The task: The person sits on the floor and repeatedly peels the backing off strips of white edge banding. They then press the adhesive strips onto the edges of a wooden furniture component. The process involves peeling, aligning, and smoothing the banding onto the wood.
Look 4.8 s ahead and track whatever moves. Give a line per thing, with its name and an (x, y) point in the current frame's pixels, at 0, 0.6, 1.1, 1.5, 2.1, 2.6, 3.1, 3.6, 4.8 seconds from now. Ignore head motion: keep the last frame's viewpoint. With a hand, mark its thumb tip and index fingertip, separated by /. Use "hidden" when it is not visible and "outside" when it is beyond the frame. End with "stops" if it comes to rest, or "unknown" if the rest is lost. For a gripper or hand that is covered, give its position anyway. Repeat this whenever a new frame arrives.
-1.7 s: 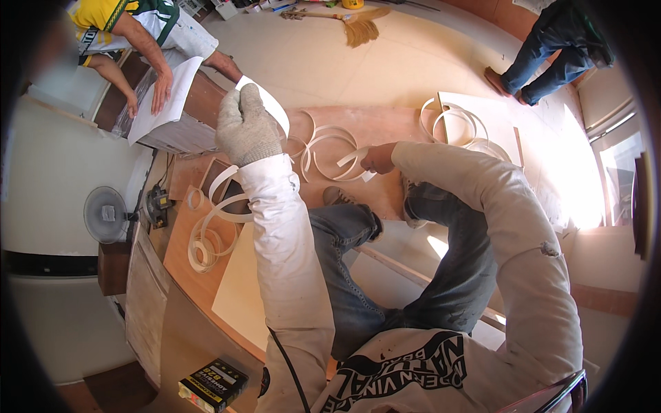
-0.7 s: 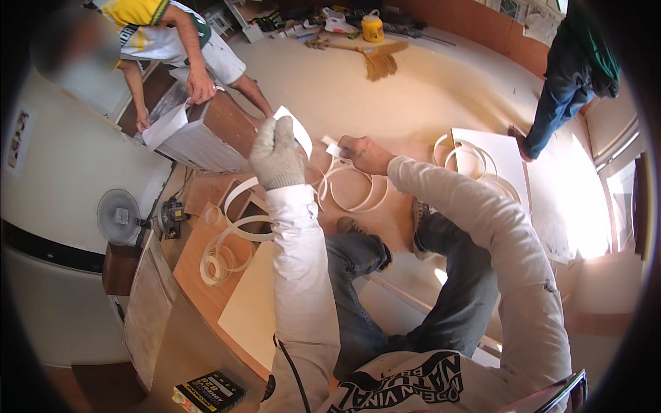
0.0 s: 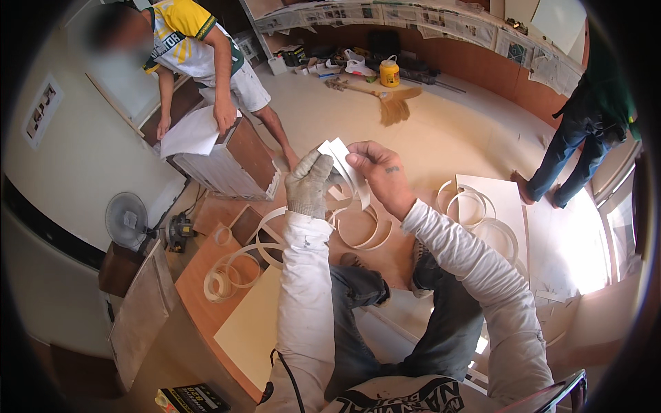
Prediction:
long coiled white edge banding: (253, 248) (251, 251) (249, 254) (258, 252) (292, 191) (294, 204) (292, 199) (292, 193) (247, 254)
cut white edge banding strip: (351, 173) (355, 178) (345, 163) (335, 160) (283, 166) (283, 179) (278, 182) (279, 178) (322, 177)
curled white edge banding offcut: (384, 235) (384, 235) (384, 235) (384, 235) (384, 242) (397, 214) (397, 236) stops
curled white edge banding offcut: (341, 212) (341, 212) (341, 212) (341, 212) (341, 212) (341, 212) (341, 212) (355, 203) (349, 226)
left hand: (328, 158)/(329, 146) (346, 165)/(342, 145) (338, 162)/(335, 144) (328, 159)/(319, 135) (268, 159)/(245, 150) (253, 179)/(242, 168) (251, 171)/(231, 162) (253, 186)/(253, 160) (304, 159)/(301, 144)
right hand: (350, 158)/(347, 155) (354, 165)/(352, 159) (347, 178)/(346, 157) (340, 176)/(339, 158) (358, 248)/(359, 246) (377, 250)/(379, 249) (342, 240)/(338, 235) (337, 244)/(338, 244) (335, 201)/(328, 177)

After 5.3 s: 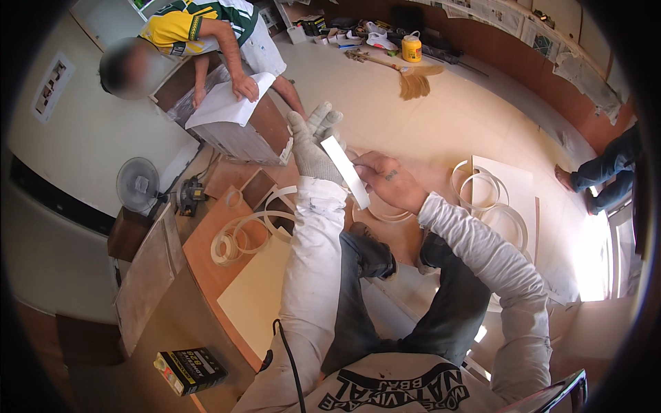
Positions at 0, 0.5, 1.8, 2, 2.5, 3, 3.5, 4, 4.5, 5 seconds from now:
long coiled white edge banding: (260, 216) (267, 215) (263, 215) (264, 216) (265, 220) (268, 195) (266, 196) (262, 202) (257, 204) (256, 215)
cut white edge banding strip: (346, 170) (345, 167) (363, 134) (374, 129) (378, 161) (382, 173) (385, 172) (391, 138) (392, 147) (305, 178)
left hand: (290, 114)/(328, 108) (292, 119)/(319, 112) (306, 112)/(331, 97) (359, 126)/(360, 100) (371, 140)/(383, 116) (378, 144)/(391, 124) (381, 155)/(396, 121) (392, 151)/(385, 114) (392, 157)/(392, 121) (407, 149)/(399, 114)
right hand: (358, 175)/(353, 166) (352, 185)/(347, 153) (372, 135)/(373, 156) (382, 127)/(381, 152) (405, 119)/(398, 101) (391, 135)/(384, 123) (391, 143)/(385, 134) (395, 144)/(392, 125) (396, 150)/(387, 136) (399, 131)/(403, 126)

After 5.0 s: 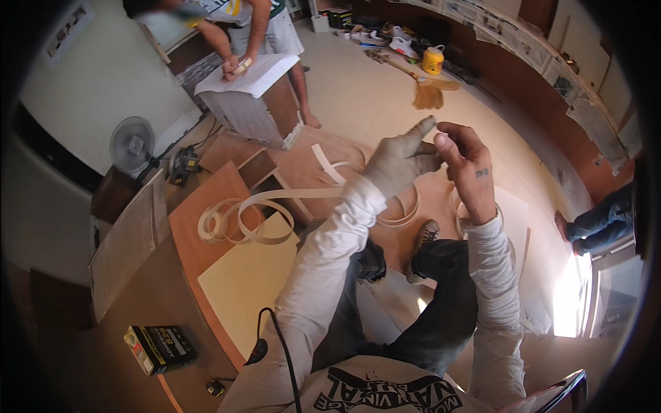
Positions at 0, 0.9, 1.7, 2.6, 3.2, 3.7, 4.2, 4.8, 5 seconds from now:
long coiled white edge banding: (266, 195) (232, 213) (303, 207) (285, 233) (285, 222) (310, 207) (279, 200) (299, 209) (302, 203)
cut white edge banding strip: (326, 165) (412, 139) (320, 193) (385, 163) (379, 161) (408, 169) (454, 206) (445, 232) (449, 236)
left hand: (437, 157)/(434, 122) (398, 150)/(408, 130) (395, 168)/(409, 169) (365, 178)/(367, 183) (344, 194)/(351, 189) (355, 192)/(349, 199) (417, 218)/(413, 221) (399, 233)/(390, 237) (412, 235)/(401, 239)
right hand: (436, 138)/(436, 134) (449, 149)/(446, 140) (464, 168)/(460, 157) (422, 181)/(426, 121) (452, 117)/(434, 117) (489, 126)/(478, 128) (497, 195)/(491, 195) (475, 228)/(471, 228) (486, 232)/(482, 232)

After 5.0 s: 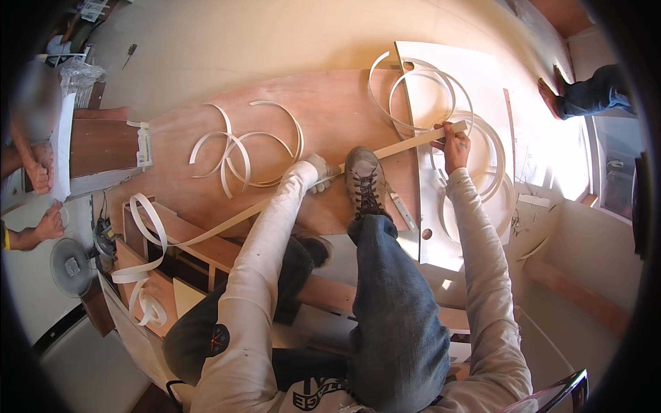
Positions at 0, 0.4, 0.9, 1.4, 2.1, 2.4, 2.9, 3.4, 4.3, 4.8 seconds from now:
long coiled white edge banding: (186, 244) (194, 242) (209, 218) (206, 217) (204, 214) stops
metal-bladed knife: (402, 210) (402, 210) (402, 210) (387, 227) (359, 260) (333, 186) (334, 184) (334, 183) (335, 187) (336, 188)
left hand: (340, 171)/(329, 182) (333, 173)/(323, 185) (330, 174)/(317, 178) (320, 180)/(304, 184) stops
right hand: (447, 124)/(441, 124) (446, 121)/(441, 125) (408, 217)/(409, 200) (417, 239)/(418, 224) (361, 235)/(359, 208) (344, 214)/(342, 186) (347, 212)/(344, 184) (345, 212)/(344, 184) (346, 216)/(344, 188) (347, 216)/(345, 190)

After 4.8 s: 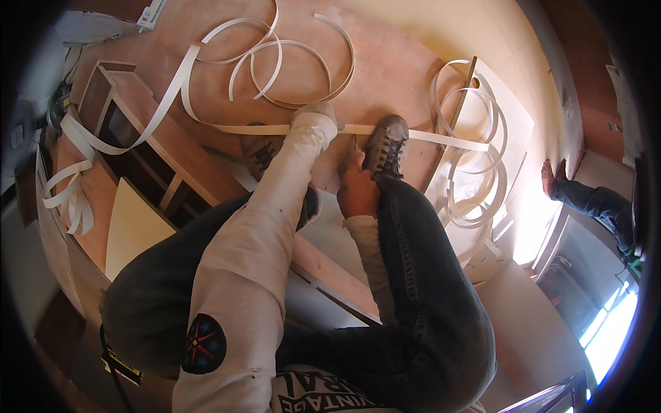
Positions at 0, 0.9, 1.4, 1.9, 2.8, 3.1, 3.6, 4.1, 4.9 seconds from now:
long coiled white edge banding: (186, 101) (186, 101) (186, 101) (186, 98) (186, 88) (187, 79) (50, 275) hidden (56, 359)
cut white edge banding strip: (418, 135) (418, 135) (418, 135) (421, 136) (422, 131) (405, 115) (485, 270) outside outside
metal-bladed knife: (355, 147) (357, 139) (355, 145) (340, 162) (400, 194) (414, 192) hidden hidden hidden
left hand: (339, 127)/(323, 121) (339, 124)/(323, 119) (338, 125)/(322, 120) (339, 126)/(322, 120) (360, 124)/(344, 124) (361, 110)/(347, 117) (522, 201)/(476, 190) unknown
right hand: (351, 179)/(363, 153) (350, 176)/(366, 146) (351, 178)/(366, 151) (342, 190)/(349, 163) (391, 220)/(404, 204) (432, 189)/(452, 175) (506, 215)/(535, 159) unknown

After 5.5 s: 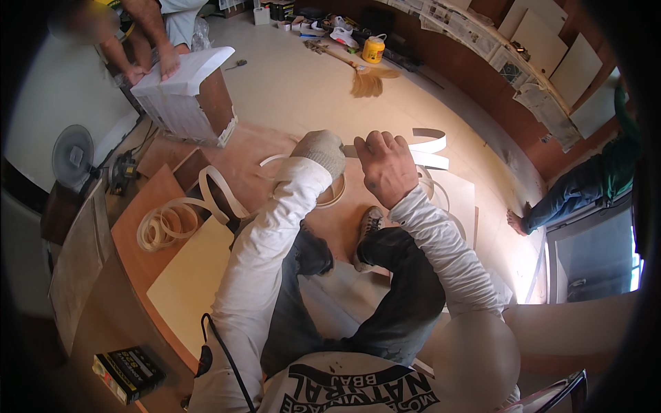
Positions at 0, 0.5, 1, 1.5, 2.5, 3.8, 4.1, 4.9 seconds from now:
long coiled white edge banding: (209, 191) (215, 184) (217, 180) (212, 187) (200, 196) (203, 186) (204, 183) (200, 190)
cut white edge banding strip: (429, 155) (368, 153) (369, 192) (409, 173) (383, 188) (343, 193) (328, 186) (330, 190)
left hand: (334, 152)/(334, 153) (348, 157)/(348, 163) (349, 159)/(347, 163) (345, 149)/(338, 150) (289, 119)/(276, 122) (290, 122)/(278, 131) stops
right hand: (367, 159)/(365, 146) (373, 163)/(363, 145) (374, 155)/(368, 144) (357, 150)/(361, 135) (378, 145)/(378, 144) (334, 174)/(332, 170) (323, 171)/(321, 167) (322, 171)/(322, 166)

